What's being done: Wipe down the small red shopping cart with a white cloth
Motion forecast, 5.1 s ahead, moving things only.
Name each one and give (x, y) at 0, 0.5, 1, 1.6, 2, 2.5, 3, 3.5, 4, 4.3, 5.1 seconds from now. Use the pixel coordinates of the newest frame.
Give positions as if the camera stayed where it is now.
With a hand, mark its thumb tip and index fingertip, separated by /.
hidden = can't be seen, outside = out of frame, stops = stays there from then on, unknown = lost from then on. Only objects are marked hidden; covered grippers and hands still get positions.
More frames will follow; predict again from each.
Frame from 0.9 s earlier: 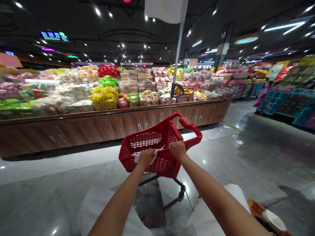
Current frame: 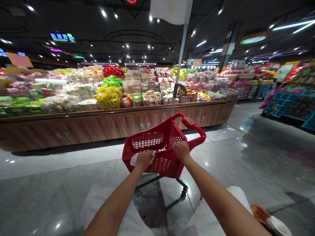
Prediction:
small red shopping cart: (158, 151) (159, 151) (159, 146) (164, 143) (169, 146) (171, 144) (170, 143) (169, 143) (165, 142) (165, 142) (169, 144)
white cloth: (140, 159) (134, 159) (148, 158) (147, 167) (148, 159) (160, 168) (154, 166) (157, 168) (162, 168) (163, 167) (163, 161)
left hand: (153, 155)/(153, 153) (144, 157)/(145, 154) (162, 152)/(163, 150) (153, 169)/(154, 163) (148, 162)/(152, 160) (163, 169)/(163, 167) (167, 173)/(172, 164) (157, 168)/(156, 164) (162, 167)/(162, 163) (163, 165)/(166, 161) (164, 161)/(167, 158)
right hand: (174, 145)/(175, 148) (174, 144)/(175, 148) (165, 152)/(164, 149) (161, 157)/(161, 159) (172, 158)/(174, 165) (176, 164)/(175, 167) (169, 168)/(168, 168) (170, 166)/(171, 169) (173, 162)/(173, 165) (172, 160)/(172, 163) (170, 166)/(168, 166)

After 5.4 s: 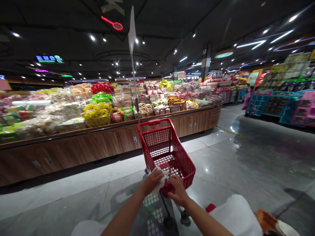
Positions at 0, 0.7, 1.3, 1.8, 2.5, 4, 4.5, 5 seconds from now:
small red shopping cart: (166, 157) (160, 161) (152, 164) (151, 164) (153, 164) hidden (166, 154) (170, 154)
white cloth: (160, 180) (146, 166) (151, 176) (135, 171) (133, 161) (149, 153) (148, 151) (155, 155)
left hand: (160, 179)/(165, 177) (153, 170)/(154, 167) (155, 174)/(153, 169) (137, 167)/(139, 164) (130, 169)/(139, 164) (151, 159)/(153, 156) (150, 145)/(149, 149) (164, 148)/(164, 147)
right hand: (169, 192)/(168, 187) (168, 180)/(167, 179) (168, 172)/(168, 173) (168, 171)/(168, 171) (171, 169)/(173, 171) unknown

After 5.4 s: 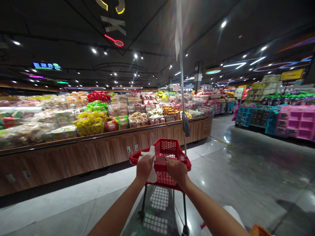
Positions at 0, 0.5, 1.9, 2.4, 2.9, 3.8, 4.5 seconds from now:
small red shopping cart: (162, 164) (159, 164) (149, 166) (150, 166) (150, 168) (152, 167) (151, 173)
white cloth: (151, 165) (142, 169) (136, 170) (127, 175) (118, 180) (151, 185) (155, 184)
left hand: (153, 156)/(152, 158) (147, 155)/(145, 159) (140, 155)/(139, 160) unknown
right hand: (167, 162)/(166, 157) (166, 159)/(164, 154) (154, 161)/(154, 157) (155, 162)/(154, 157) (160, 161)/(158, 156) (151, 174)/(154, 171) (175, 165)/(178, 172)

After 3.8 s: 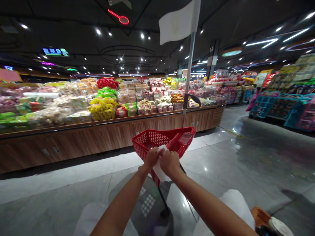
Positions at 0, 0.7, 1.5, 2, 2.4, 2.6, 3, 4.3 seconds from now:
small red shopping cart: (161, 149) (160, 155) (158, 153) (157, 155) (154, 156) (154, 157) (156, 157) (168, 155)
white cloth: (160, 165) (164, 164) (171, 157) (160, 163) (170, 158) (164, 161) (146, 165) (148, 175)
left hand: (161, 149)/(160, 154) (165, 152)/(166, 154) (178, 150)/(179, 144) (162, 155)/(162, 154) (174, 152)/(176, 150) (170, 154)/(170, 152) (152, 157)/(153, 155) (148, 177)/(154, 174)
right hand: (161, 155)/(163, 153) (184, 149)/(186, 155) (183, 145)/(184, 151) (182, 146)/(184, 152) (181, 146)/(182, 151) (181, 146)/(182, 152) (184, 144)/(182, 147) (174, 175)/(169, 176)

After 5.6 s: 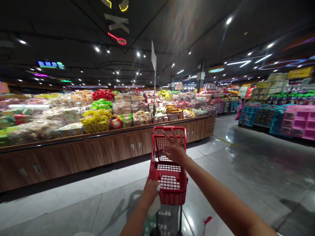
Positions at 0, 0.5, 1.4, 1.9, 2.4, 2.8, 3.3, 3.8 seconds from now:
small red shopping cart: (168, 168) (165, 170) (162, 164) (160, 164) (160, 166) (157, 165) stops
white cloth: (155, 201) (155, 206) (170, 200) (171, 202) (168, 198) (173, 172) (171, 188) (165, 191)
left hand: (161, 193)/(161, 187) (161, 197)/(159, 190) (158, 207)/(158, 183) (155, 195)/(157, 184) (155, 194)/(157, 183) (156, 196)/(158, 184) (157, 196)/(158, 185) (155, 194)/(158, 186)
right hand: (165, 151)/(166, 155) (162, 153)/(163, 157) (172, 189)/(170, 187) (165, 192)/(165, 190) (166, 192)/(166, 190) (174, 159)/(174, 158) (171, 191)/(171, 182) (164, 196)/(159, 187)

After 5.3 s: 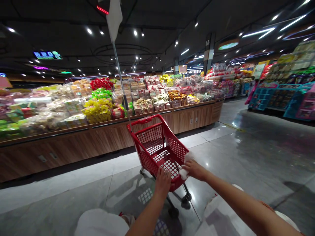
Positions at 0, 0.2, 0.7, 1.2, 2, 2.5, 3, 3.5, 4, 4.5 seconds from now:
small red shopping cart: (160, 154) (162, 152) (161, 155) (154, 155) (143, 158) (146, 158) (146, 158) (150, 156) (150, 157) (153, 157)
white cloth: (186, 166) (187, 171) (189, 173) (177, 168) (170, 161) (144, 162) (176, 160) (158, 164) (165, 159) (147, 162)
left hand: (172, 178)/(172, 173) (175, 178)/(176, 173) (152, 158)/(150, 154) (148, 160)/(144, 158) (140, 163)/(138, 159) (133, 161)/(133, 160) (137, 160)/(135, 159) (140, 160)/(139, 159) (142, 160)/(140, 159) (139, 159)/(140, 160)
right hand: (185, 174)/(181, 170) (182, 182)/(179, 178) (184, 181)/(180, 174) (163, 165)/(160, 161) (173, 164)/(170, 156) (143, 166)/(140, 159) (176, 161)/(173, 156) (156, 160)/(158, 158) (169, 157)/(165, 149) (147, 163)/(147, 158)

